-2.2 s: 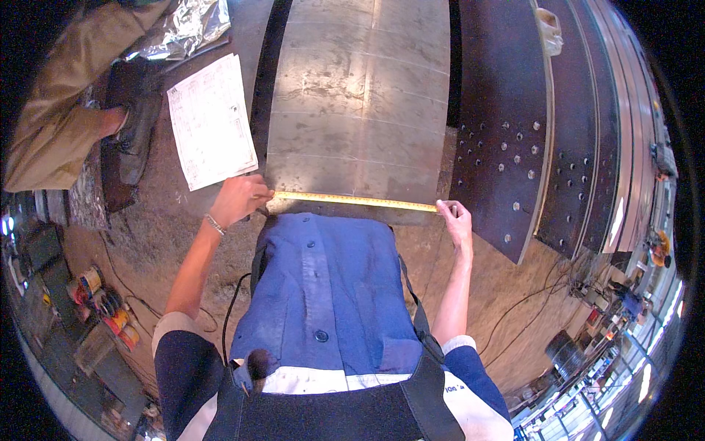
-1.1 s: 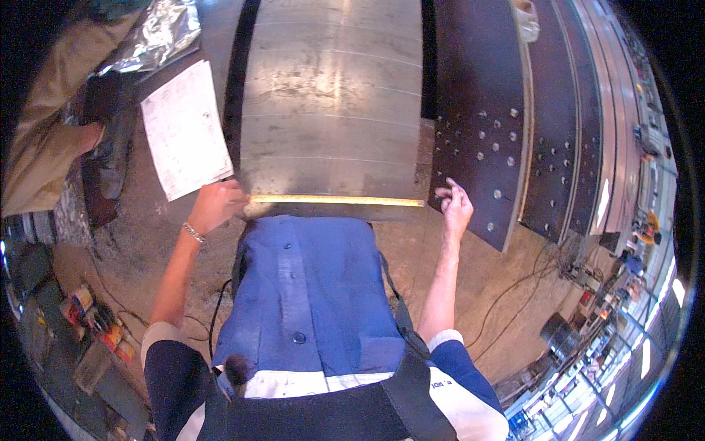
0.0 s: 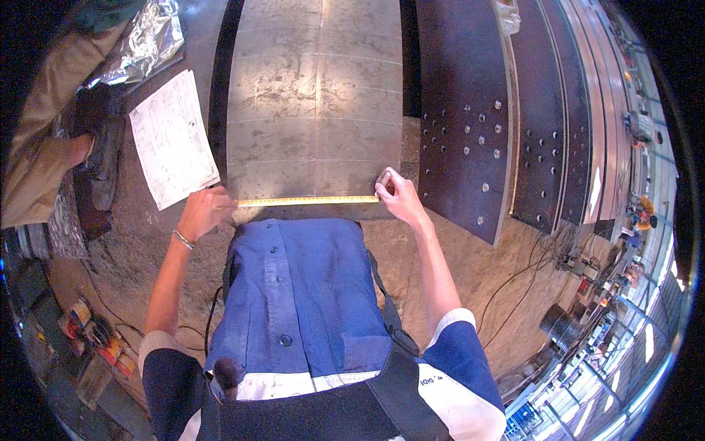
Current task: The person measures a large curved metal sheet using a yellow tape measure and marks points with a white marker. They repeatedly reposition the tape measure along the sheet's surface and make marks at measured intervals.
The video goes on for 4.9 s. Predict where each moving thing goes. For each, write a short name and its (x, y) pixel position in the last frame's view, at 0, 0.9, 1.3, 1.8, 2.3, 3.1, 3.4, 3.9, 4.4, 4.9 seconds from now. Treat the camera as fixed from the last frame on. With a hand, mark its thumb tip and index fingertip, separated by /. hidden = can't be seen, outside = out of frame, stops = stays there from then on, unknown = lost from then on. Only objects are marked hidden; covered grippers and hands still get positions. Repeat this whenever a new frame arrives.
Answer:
white chalk marker: (384, 180) (377, 182) (387, 165) (383, 180) (382, 181) (396, 175) (366, 175) (341, 177) (337, 214) (338, 211)
right hand: (377, 185)/(382, 184) (373, 188)/(378, 186) (382, 164)/(386, 165) (377, 184)/(379, 186) (375, 184)/(380, 187) (390, 170)/(392, 171) (358, 170)/(362, 172) (333, 173)/(338, 176) (338, 219)/(328, 199) (334, 209)/(328, 198)

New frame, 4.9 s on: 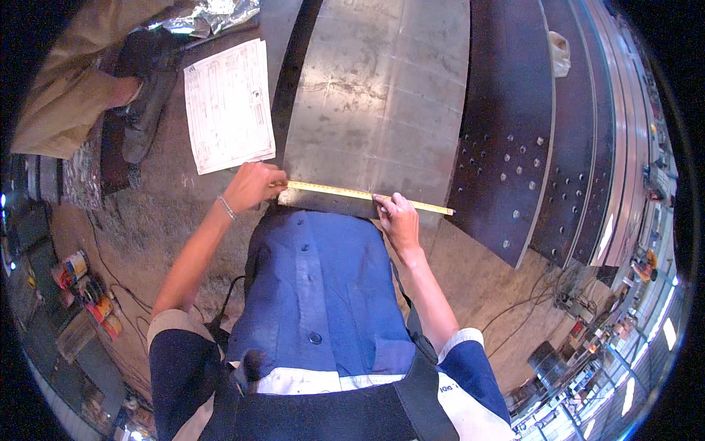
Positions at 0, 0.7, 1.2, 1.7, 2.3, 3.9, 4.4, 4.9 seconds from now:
white chalk marker: (384, 212) (385, 209) (385, 209) (404, 189) (400, 190) (386, 182) stops
right hand: (379, 209)/(376, 197) (382, 209)/(379, 196) (380, 211)/(379, 197) (397, 184)/(395, 174) (408, 176)/(399, 183) (392, 168)/(386, 177) stops

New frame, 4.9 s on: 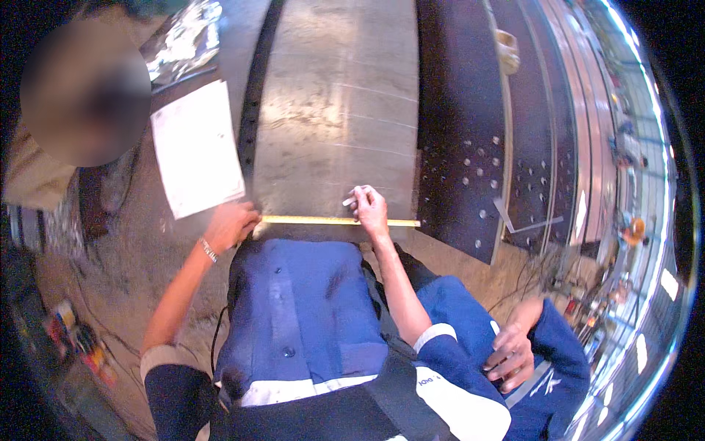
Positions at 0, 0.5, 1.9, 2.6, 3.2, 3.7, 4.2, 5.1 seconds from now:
yellow tape measure: (339, 220) (325, 221) (312, 217) (325, 216) (328, 219) (322, 218) (324, 217) (392, 223)
white chalk marker: (350, 201) (332, 229) hidden hidden (230, 150) (254, 164) (251, 131) hidden
right hand: (356, 188)/(350, 196) (337, 214)/(334, 221) unknown

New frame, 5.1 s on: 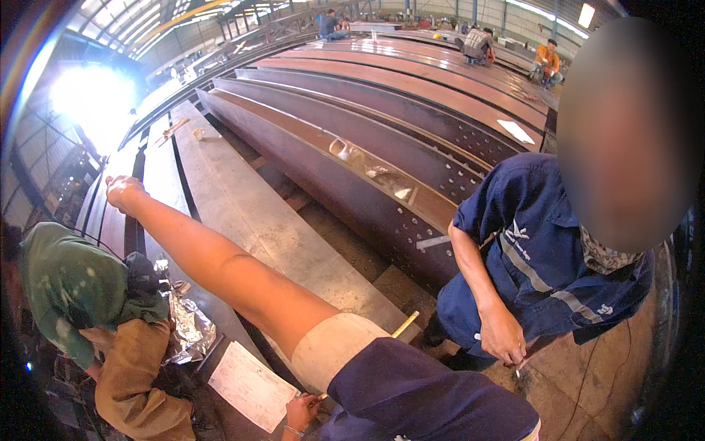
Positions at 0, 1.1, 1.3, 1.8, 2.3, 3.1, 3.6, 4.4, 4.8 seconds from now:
yellow tape measure: (403, 326) (370, 358) stops
right hand: (107, 187)/(115, 197) (411, 307)/(423, 310) (409, 320)/(420, 324) (412, 317)/(418, 318) stops

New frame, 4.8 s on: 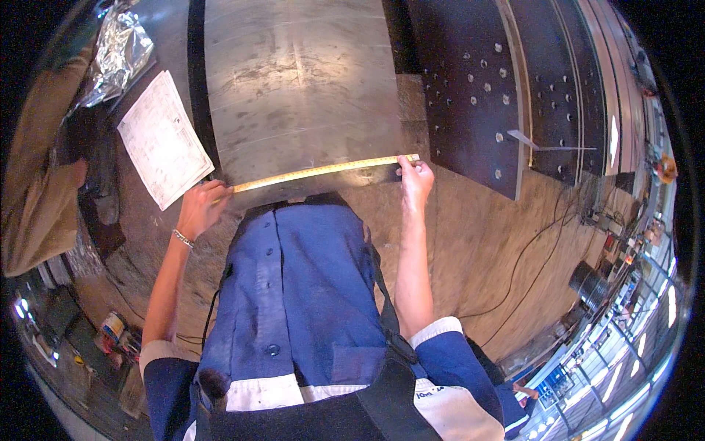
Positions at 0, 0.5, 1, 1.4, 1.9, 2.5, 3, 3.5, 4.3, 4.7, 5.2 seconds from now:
white chalk marker: hidden (424, 157) (326, 157) (301, 158) (324, 144) (324, 143) (322, 144) (319, 146) stops
right hand: (399, 155)/(404, 160) (431, 138)/(416, 133) (330, 129)/(310, 143) (300, 138)/(301, 150) (315, 142)/(322, 143) (317, 146)/(324, 141) (314, 148)/(319, 136) (311, 148)/(319, 144) (311, 152)/(320, 149) stops

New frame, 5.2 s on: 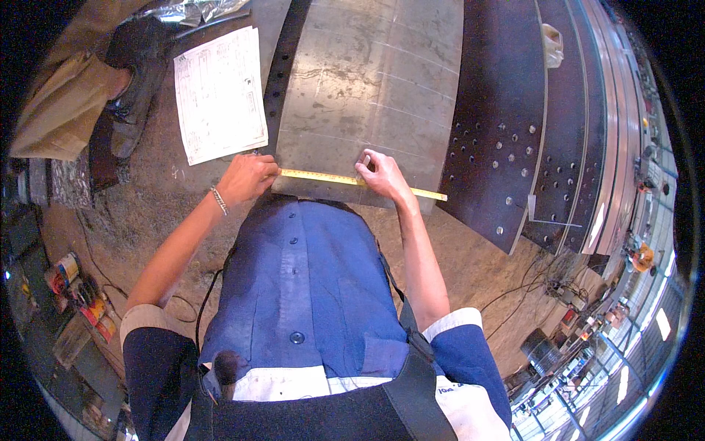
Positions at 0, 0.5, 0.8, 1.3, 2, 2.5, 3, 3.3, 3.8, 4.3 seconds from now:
white chalk marker: (365, 164) (358, 164) (355, 164) (352, 165) (349, 165) (349, 159) (346, 162) (344, 162) stops
right hand: (355, 166)/(361, 159) (351, 166)/(355, 157) (347, 166)/(353, 155) (344, 166)/(350, 159) (341, 166)/(347, 159) (341, 161)/(347, 160) (338, 164)/(343, 154) (336, 163)/(342, 156) (332, 163)/(338, 157) (329, 163)/(336, 161)

